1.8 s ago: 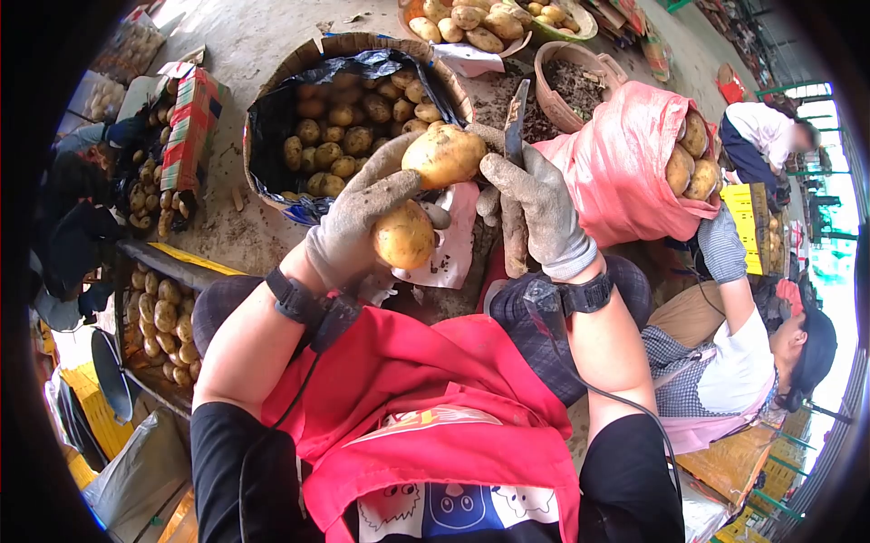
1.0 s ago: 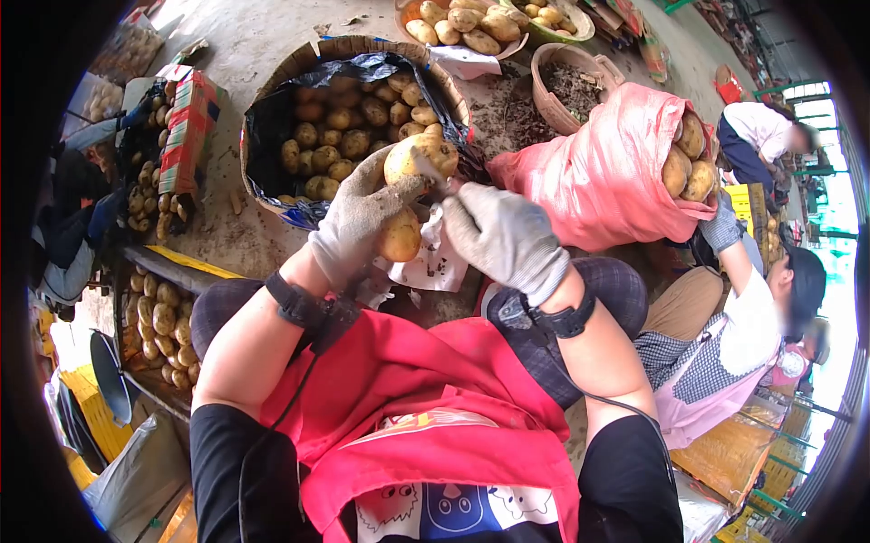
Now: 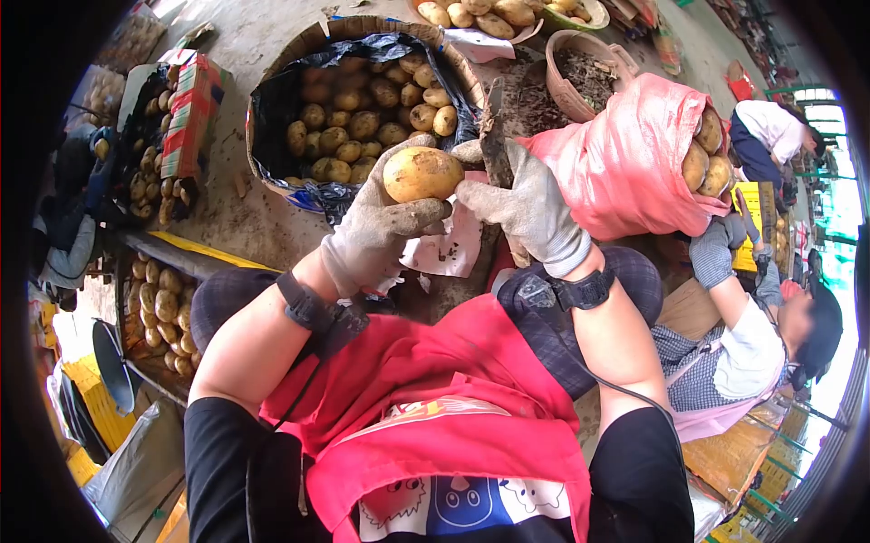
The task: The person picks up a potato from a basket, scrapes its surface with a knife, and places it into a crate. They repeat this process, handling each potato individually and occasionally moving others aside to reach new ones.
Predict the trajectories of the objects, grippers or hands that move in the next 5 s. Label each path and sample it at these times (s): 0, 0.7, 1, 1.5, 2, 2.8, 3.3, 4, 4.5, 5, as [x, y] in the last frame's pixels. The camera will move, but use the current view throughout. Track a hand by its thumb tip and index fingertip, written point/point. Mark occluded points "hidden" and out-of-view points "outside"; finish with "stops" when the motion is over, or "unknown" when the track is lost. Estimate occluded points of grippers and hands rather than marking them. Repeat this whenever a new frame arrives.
wooden-handled knife: [499, 166] [515, 150] [508, 195] [627, 234] [669, 194] [648, 181] [609, 162] [605, 230] [560, 252] [526, 235]
large oval yellow potato: [423, 175] [436, 165] [458, 218] [620, 185] [653, 176] [627, 175] [580, 156] [606, 181] [545, 181] [501, 171]
small round yellow potato: hidden hidden hidden hidden hidden hidden hidden [503, 292] [473, 212] [436, 213]
left hand: [439, 212]/[429, 144] [453, 197]/[446, 148] [446, 264]/[452, 215] [456, 247]/[457, 234] [437, 252]/[431, 240] [394, 241]/[392, 232] [443, 216]/[438, 213] [513, 318]/[512, 277] [462, 252]/[473, 180] [432, 209]/[425, 163]
right hand: [465, 191]/[463, 151] [479, 176]/[485, 164] [479, 218]/[463, 194] [636, 200]/[611, 195] [657, 187]/[651, 176] [651, 181]/[610, 158] [603, 154]/[569, 131] [637, 176]/[587, 194] [579, 171]/[532, 175] [531, 150]/[489, 169]

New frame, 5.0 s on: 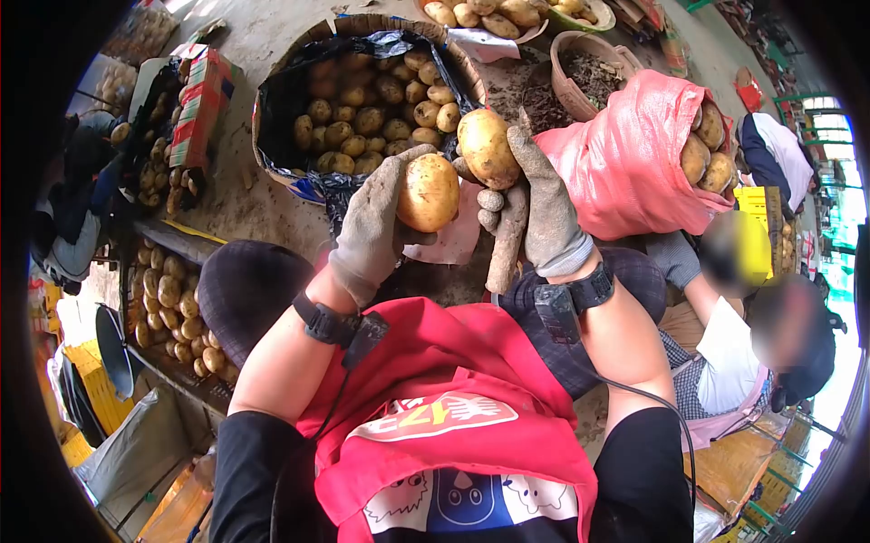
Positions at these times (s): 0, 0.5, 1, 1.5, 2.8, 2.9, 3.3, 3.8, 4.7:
wooden-handled knife: [514, 210] [522, 219] [507, 219] [487, 236] [292, 398] [311, 368] [416, 292] [532, 83] [513, 51]
large oval yellow potato: [488, 148] [503, 153] [478, 161] [456, 160] [144, 309] [156, 271] [299, 155] hidden hidden
small round yellow potato: [427, 191] [455, 192] [434, 208] [153, 302] outside hidden hidden hidden hidden
left hand: [423, 186]/[418, 145] [455, 235]/[431, 151] [462, 232]/[451, 167] [127, 310]/[142, 280] outside unknown
right hand: [516, 127]/[478, 148] [536, 137]/[488, 148] [516, 142]/[467, 170] [480, 138]/[439, 153] [157, 328]/[198, 330] [167, 290]/[208, 293] [342, 155]/[324, 113] [555, 29]/[508, 29] [523, 23]/[489, 36]

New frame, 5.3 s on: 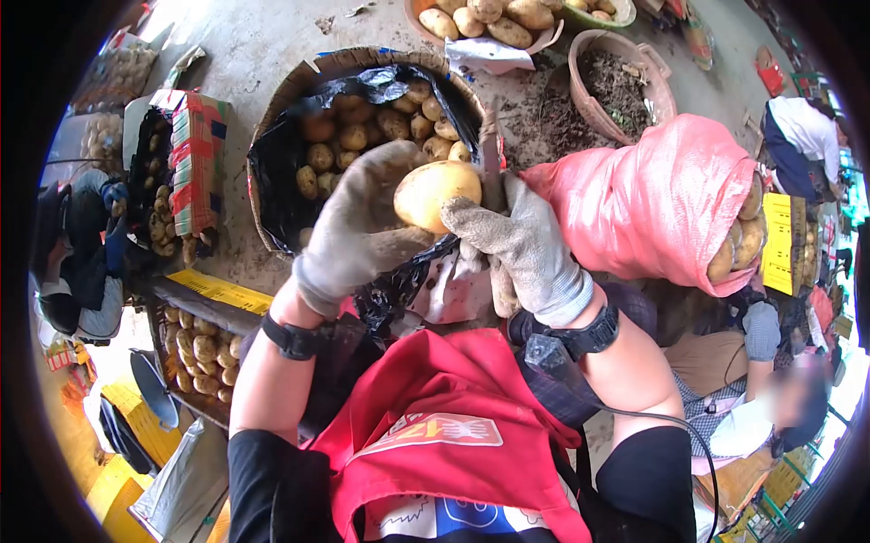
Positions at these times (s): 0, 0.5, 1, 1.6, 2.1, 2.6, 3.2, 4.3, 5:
wooden-handled knife: [493, 197] [487, 171] [513, 188] [516, 210] [524, 124] [523, 143] [520, 192] [481, 175] [493, 172]
plump smooth yellow potato: [438, 195] [412, 188] [316, 184] hidden hidden hidden hidden hidden hidden
oblong speckled potato: hidden hidden hidden hidden hidden [370, 172] [451, 199] [413, 205] [421, 218]
dirt-marked yellow potato: hidden hidden hidden hidden hidden [394, 180] [388, 269] [405, 270] [410, 278]
left hand: [434, 237]/[413, 143] [423, 238]/[396, 139] [327, 209]/[323, 146] [211, 290]/[209, 280] [373, 211]/[364, 179] [355, 172]/[384, 160] [419, 272]/[422, 221] [418, 238]/[403, 162] [435, 253]/[430, 182]
right hand: [454, 214]/[451, 189] [442, 218]/[451, 160] [499, 161]/[474, 152] [515, 174]/[487, 143] [519, 124]/[480, 142] [516, 145]/[489, 158] [489, 204]/[465, 172] [435, 224]/[439, 167] [443, 208]/[452, 163]

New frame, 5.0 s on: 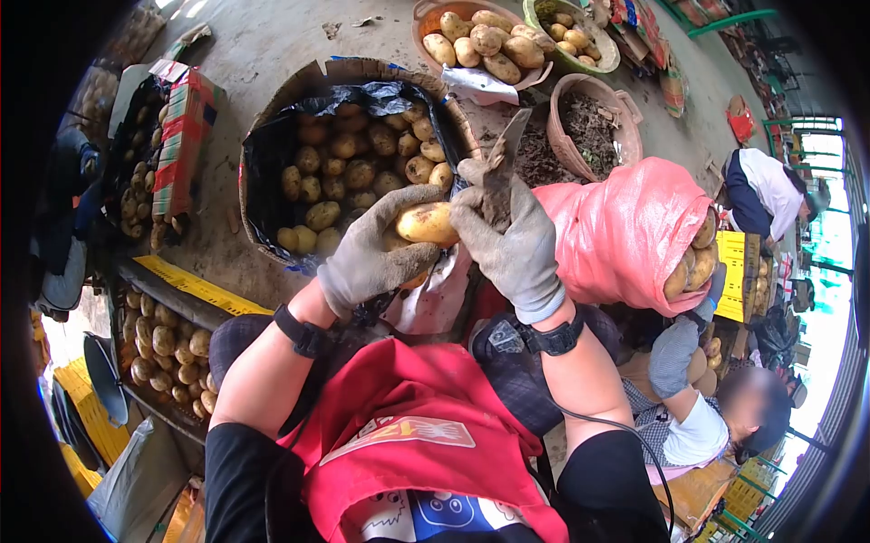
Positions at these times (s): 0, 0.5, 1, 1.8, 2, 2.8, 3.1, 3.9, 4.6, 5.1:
wooden-handled knife: [499, 190] [481, 202] [401, 210] [427, 197] [437, 195] [447, 190] [460, 190] [464, 214] [469, 229] [491, 208]
oblong speckled potato: [430, 223] [411, 212] hidden hidden hidden [373, 194] [374, 191] [372, 177] [376, 171] [402, 278]
dirt-marked yellow potato: [412, 276] [408, 270] [423, 274] [442, 281] [458, 293] [380, 249] [381, 243] [377, 231] [422, 226] [440, 213]
left hand: [439, 255]/[438, 192] [429, 247]/[414, 173] [436, 263]/[435, 214] [463, 306]/[460, 256] [478, 320]/[471, 271] [367, 188]/[390, 187] [365, 182]/[392, 182] [356, 179]/[396, 168] [393, 233]/[400, 195] [396, 218]/[439, 223]
right hand: [453, 215]/[464, 178] [451, 222]/[448, 195] [420, 246]/[426, 207] [448, 239]/[463, 207] [462, 228]/[477, 197] [447, 235]/[462, 219] [446, 231]/[451, 210] [447, 236]/[439, 214] [444, 226]/[430, 213] [453, 239]/[451, 174]

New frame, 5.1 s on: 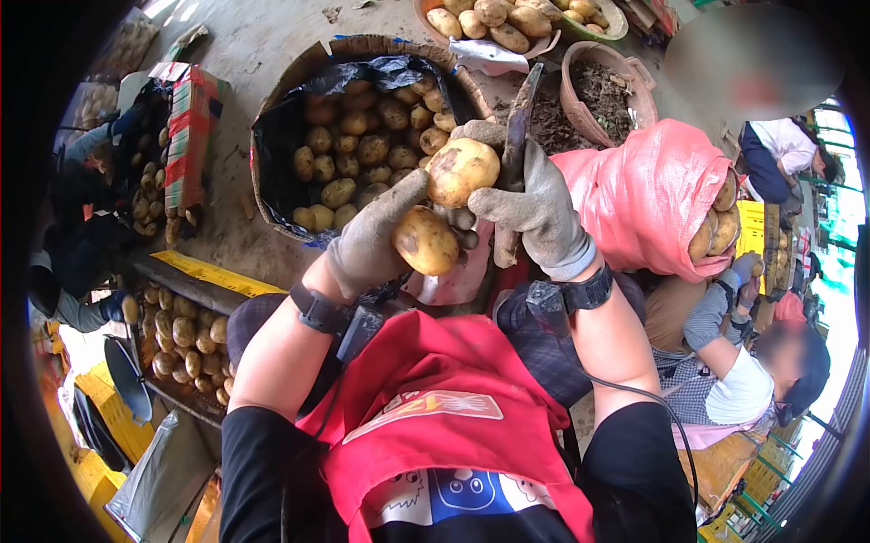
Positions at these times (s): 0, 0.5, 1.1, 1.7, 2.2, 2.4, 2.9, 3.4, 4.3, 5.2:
wooden-handled knife: [514, 163] [509, 155] [503, 253] [419, 210] [400, 231] [401, 231] [411, 226] [412, 224] [476, 258] [525, 182]
oblong speckled potato: [426, 240] [430, 242] [206, 378] hidden hidden hidden hidden hidden hidden hidden
dirt-marked yellow potato: [462, 171] [449, 183] [174, 359] [175, 344] hidden hidden hidden hidden hidden hidden
brownish round potato: hidden hidden [163, 363] [163, 363] [163, 363] [163, 363] [162, 362] [181, 356] hidden hidden
left hand: [417, 179]/[461, 184] [453, 203]/[456, 160] [172, 371]/[175, 345] [185, 357]/[161, 337] [188, 343]/[171, 323] [210, 357]/[193, 337] [164, 357]/[149, 360] [187, 359]/[179, 349] [276, 462]/[281, 466] [375, 132]/[349, 109]
right hand: [478, 195]/[471, 132] [479, 174]/[479, 166] [491, 184]/[476, 196] [417, 245]/[422, 206] [400, 246]/[405, 224] [404, 248]/[408, 226] [416, 241]/[419, 219] [415, 243]/[420, 216] [450, 281]/[461, 231] [523, 201]/[530, 166]

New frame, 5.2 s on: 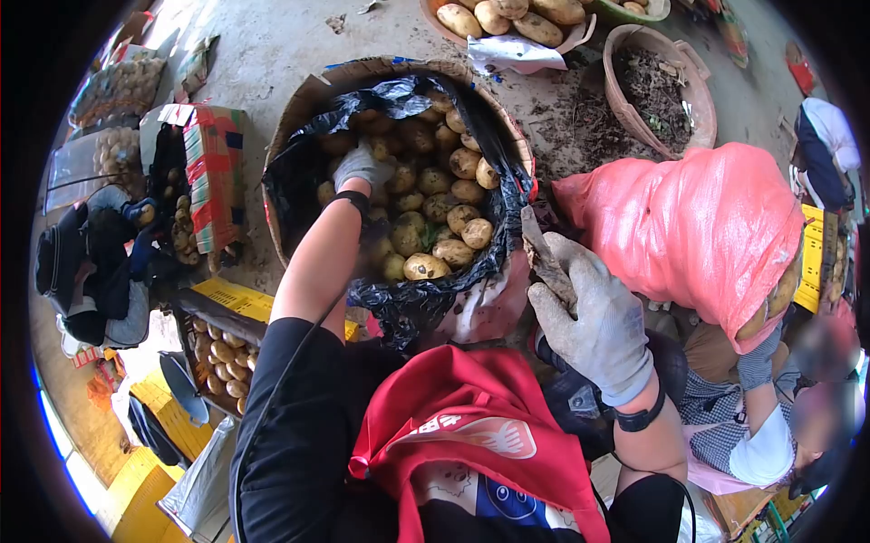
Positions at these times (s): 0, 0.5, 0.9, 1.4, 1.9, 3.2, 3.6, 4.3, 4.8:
wooden-handled knife: [548, 265] [540, 236] [532, 271] [555, 253] [548, 256] [534, 248] [538, 226] [549, 197] [535, 221]
round golden potato: hidden [414, 182] [463, 283] [378, 337] [264, 379] hidden hidden hidden hidden
left hand: [395, 161]/[364, 137] [382, 181]/[424, 172] [466, 327]/[452, 228] [374, 371]/[381, 286] [263, 381]/[259, 360] [268, 380]/[258, 362] [299, 192]/[301, 180] [342, 119]/[340, 114] [329, 114]/[347, 116]
right hand: [544, 290]/[555, 242] [521, 266]/[531, 234] [485, 317]/[484, 260] [528, 254]/[512, 231] [514, 272]/[505, 242] [501, 266]/[499, 239] [505, 259]/[505, 228] [521, 228]/[521, 195] [504, 246]/[519, 215]

